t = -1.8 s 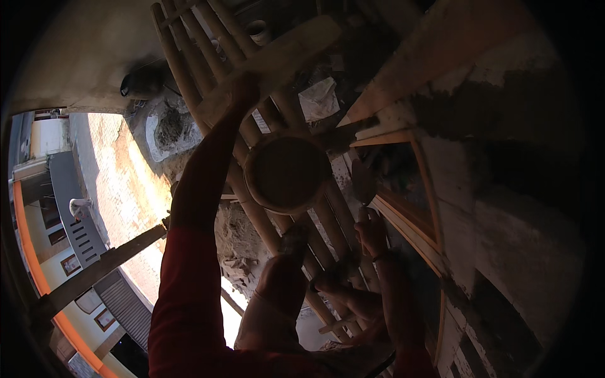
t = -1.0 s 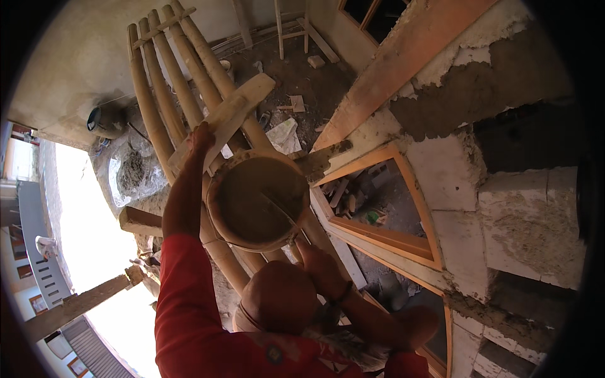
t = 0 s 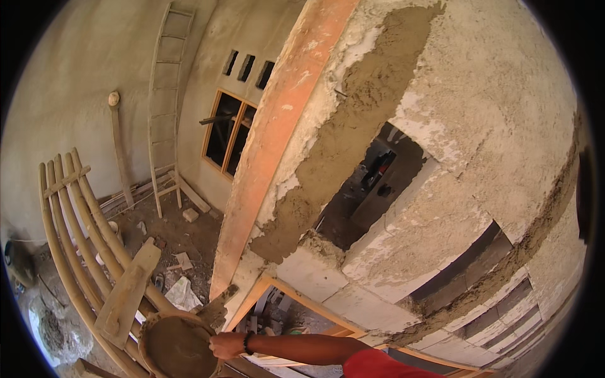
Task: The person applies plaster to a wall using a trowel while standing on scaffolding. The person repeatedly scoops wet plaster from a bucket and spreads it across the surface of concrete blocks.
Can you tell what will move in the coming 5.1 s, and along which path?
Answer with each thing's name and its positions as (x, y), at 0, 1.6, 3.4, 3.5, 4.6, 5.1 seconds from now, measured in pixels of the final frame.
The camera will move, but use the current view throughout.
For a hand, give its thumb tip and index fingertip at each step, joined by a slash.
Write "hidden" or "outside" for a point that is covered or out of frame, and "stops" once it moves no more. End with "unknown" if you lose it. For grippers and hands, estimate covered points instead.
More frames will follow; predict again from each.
metal trowel with wooden handle: (192, 344) (224, 329) hidden outside (226, 342) (191, 357)
left hand: outside/(152, 373) (167, 377)/(156, 370) outside outside outside outside
right hand: (221, 354)/(224, 349) (256, 329)/(250, 321) unknown

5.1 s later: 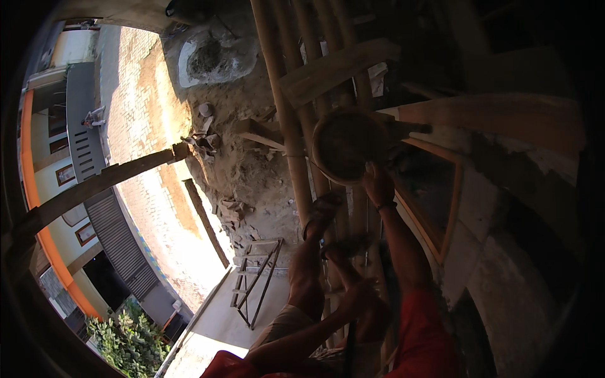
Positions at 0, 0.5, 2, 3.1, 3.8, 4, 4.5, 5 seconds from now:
metal trowel with wooden handle: (359, 156) (390, 165) (537, 341) (365, 147) (539, 298) hidden hidden hidden
left hand: (372, 294)/(376, 278) (369, 285)/(373, 278) (385, 297)/(382, 285) (381, 299)/(385, 289) (383, 290)/(392, 274) (402, 303)/(406, 283) (392, 272)/(398, 250) (396, 298)/(396, 287)
right hand: (365, 173)/(370, 163) (401, 210)/(410, 194) unknown

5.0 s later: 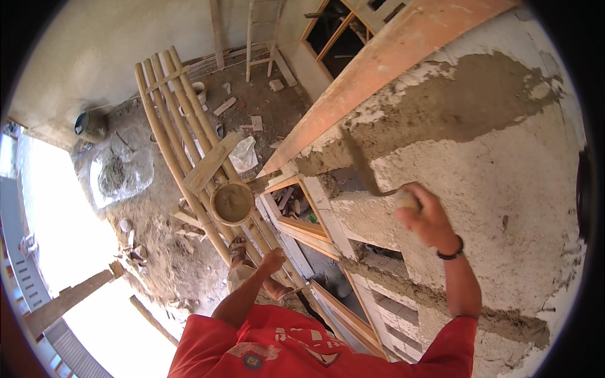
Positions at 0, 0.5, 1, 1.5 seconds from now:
metal trowel with wooden handle: (363, 166) (254, 209) (234, 208) (236, 205)
left hand: (285, 257)/(284, 253) (283, 274)/(279, 265) (296, 278)/(297, 277) (284, 273)/(282, 262)
right hand: (397, 211)/(398, 196) (264, 214)/(264, 209) (241, 215)/(241, 210) (248, 219)/(250, 213)

